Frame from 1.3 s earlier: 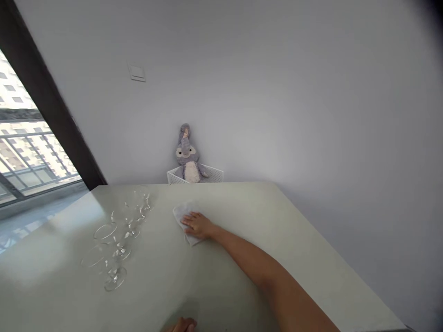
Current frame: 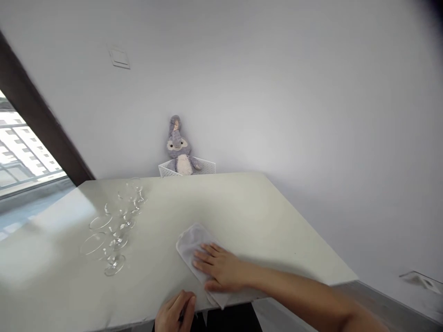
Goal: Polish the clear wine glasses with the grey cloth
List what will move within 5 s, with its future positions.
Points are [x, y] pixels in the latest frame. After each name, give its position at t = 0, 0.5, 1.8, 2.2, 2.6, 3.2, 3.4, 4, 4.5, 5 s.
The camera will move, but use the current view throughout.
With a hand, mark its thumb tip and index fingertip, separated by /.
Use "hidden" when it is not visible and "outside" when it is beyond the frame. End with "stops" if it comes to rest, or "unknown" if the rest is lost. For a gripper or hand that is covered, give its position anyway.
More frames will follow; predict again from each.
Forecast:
grey cloth: [201, 258] [227, 205] [233, 201] [201, 224] [205, 229] [204, 223] [205, 223] [205, 226] stops
clear wine glass: [103, 254] [103, 254] [173, 215] [195, 211] [195, 210] [194, 212] [194, 211] [199, 213] stops
right hand: [207, 287]/[195, 260] [223, 213]/[222, 203] [243, 189]/[236, 188] [207, 213]/[201, 206] [204, 219]/[201, 216] [213, 216]/[207, 214] [211, 215]/[205, 211] [206, 223]/[203, 222] [204, 232]/[203, 229] [207, 220]/[203, 224]

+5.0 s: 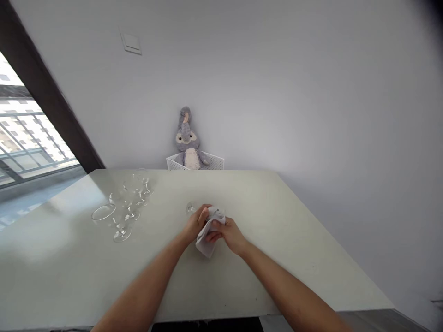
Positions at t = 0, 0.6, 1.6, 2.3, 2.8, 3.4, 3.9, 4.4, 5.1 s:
grey cloth: [210, 229] [219, 224] [219, 219] [228, 224] [231, 199] [229, 216] [218, 208] [224, 213] [218, 215]
clear wine glass: [204, 214] [208, 209] [212, 211] [217, 219] [205, 201] [224, 220] [217, 207] [223, 205] [204, 213]
left hand: [210, 212]/[215, 206] [213, 215]/[214, 202] [210, 212]/[212, 204] [214, 223]/[212, 223] [201, 210]/[200, 207] [219, 225]/[217, 216] [210, 218]/[211, 205] [217, 215]/[217, 204] [205, 205]/[201, 203]
right hand: [214, 220]/[210, 223] [221, 214]/[215, 215] [216, 222]/[216, 224] [232, 226]/[229, 227] [223, 221]/[220, 207] [233, 203]/[227, 209] [221, 213]/[215, 205] [221, 211]/[217, 209] [222, 219]/[217, 215]

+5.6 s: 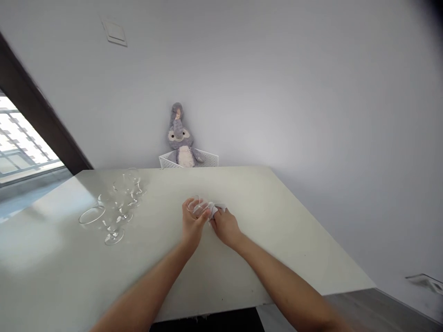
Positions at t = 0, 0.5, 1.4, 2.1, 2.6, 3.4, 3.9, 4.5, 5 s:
grey cloth: [215, 211] [217, 213] [216, 213] [214, 244] [214, 244] [214, 244] [214, 244] [214, 244] [205, 240]
clear wine glass: [201, 208] [206, 210] [183, 201] [211, 218] [221, 202] [248, 178] [254, 174] stops
left hand: [207, 210]/[195, 200] [212, 218]/[198, 200] [193, 202]/[178, 193] [218, 222]/[207, 201] [215, 217]/[209, 201] [212, 217]/[213, 207] [212, 217]/[213, 209] [212, 216]/[213, 209] [199, 206]/[198, 202]
right hand: [212, 219]/[209, 212] [214, 219]/[211, 210] [214, 218]/[212, 210] [214, 220]/[211, 221] [218, 210]/[218, 212] [245, 180]/[245, 182] [253, 178]/[253, 179] [256, 179]/[259, 178] [205, 248]/[210, 236]

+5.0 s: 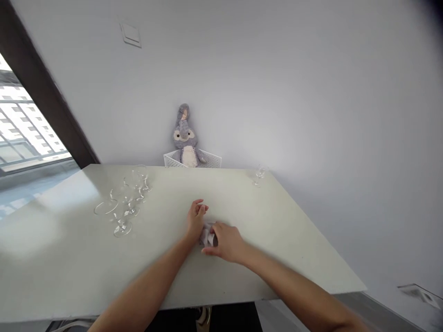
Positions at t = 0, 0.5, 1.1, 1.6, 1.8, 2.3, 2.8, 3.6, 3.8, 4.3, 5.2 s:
grey cloth: [208, 237] [211, 231] [215, 226] [220, 225] [230, 213] [224, 213] [211, 218] [221, 219] [215, 219] [212, 219] [208, 221]
clear wine glass: [115, 217] [115, 217] [112, 214] [168, 208] [197, 207] [208, 205] [203, 205] stops
left hand: [203, 205]/[202, 201] [124, 226]/[127, 224] [94, 228]/[111, 219] [159, 208]/[163, 207] [191, 197]/[202, 197] [200, 196]/[209, 195] [199, 201]/[203, 196] [202, 201]/[201, 196] stops
right hand: [208, 244]/[213, 234] [218, 224]/[218, 229] [226, 219]/[223, 211] [229, 215]/[230, 203] [235, 206]/[236, 195] [233, 193]/[227, 186] [226, 200]/[214, 211] [221, 208]/[224, 197] [215, 213]/[219, 202] [221, 206]/[215, 204] [212, 220]/[210, 205]

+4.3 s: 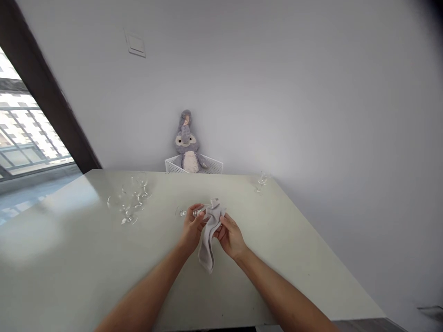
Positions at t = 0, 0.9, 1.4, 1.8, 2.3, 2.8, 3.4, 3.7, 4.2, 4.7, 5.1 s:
grey cloth: [211, 231] [207, 233] [211, 232] [211, 228] [211, 230] [209, 227] [223, 225] [237, 201] [221, 226] [221, 228] [222, 222]
clear wine glass: [198, 213] [199, 214] [204, 216] [206, 219] [206, 220] [205, 219] [212, 214] [203, 204] [208, 214] [215, 220] [214, 217]
left hand: [203, 213]/[201, 206] [202, 212]/[201, 206] [211, 221]/[212, 207] [206, 214]/[211, 211] [206, 213]/[213, 212] [203, 211]/[212, 212] [206, 219]/[206, 212] [198, 213]/[196, 208] [205, 218]/[204, 211] [210, 224]/[210, 215] [207, 221]/[208, 213]
right hand: [221, 216]/[215, 214] [211, 231]/[209, 215] [212, 229]/[208, 224] [208, 234]/[206, 229] [209, 233]/[207, 225] [207, 236]/[204, 227] [225, 220]/[222, 213] [242, 204]/[244, 193] [228, 214]/[220, 213] [230, 216]/[229, 218] [224, 212]/[218, 220]

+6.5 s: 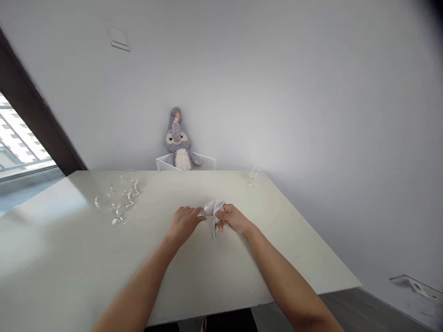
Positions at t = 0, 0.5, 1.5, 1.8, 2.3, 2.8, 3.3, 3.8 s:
grey cloth: [215, 215] [231, 211] [216, 209] [212, 209] [205, 232] [201, 210] [206, 229] [207, 254]
clear wine glass: [207, 211] [206, 218] [214, 207] [218, 198] [200, 212] [194, 208] [196, 209] [202, 216]
left hand: [206, 217]/[204, 212] [199, 217]/[203, 228] [211, 217]/[217, 225] [207, 212]/[205, 219] [199, 207]/[202, 201] [199, 208]/[194, 200] [203, 211]/[196, 200] [194, 213]/[205, 205]
right hand: [216, 213]/[213, 217] [236, 216]/[233, 221] unknown

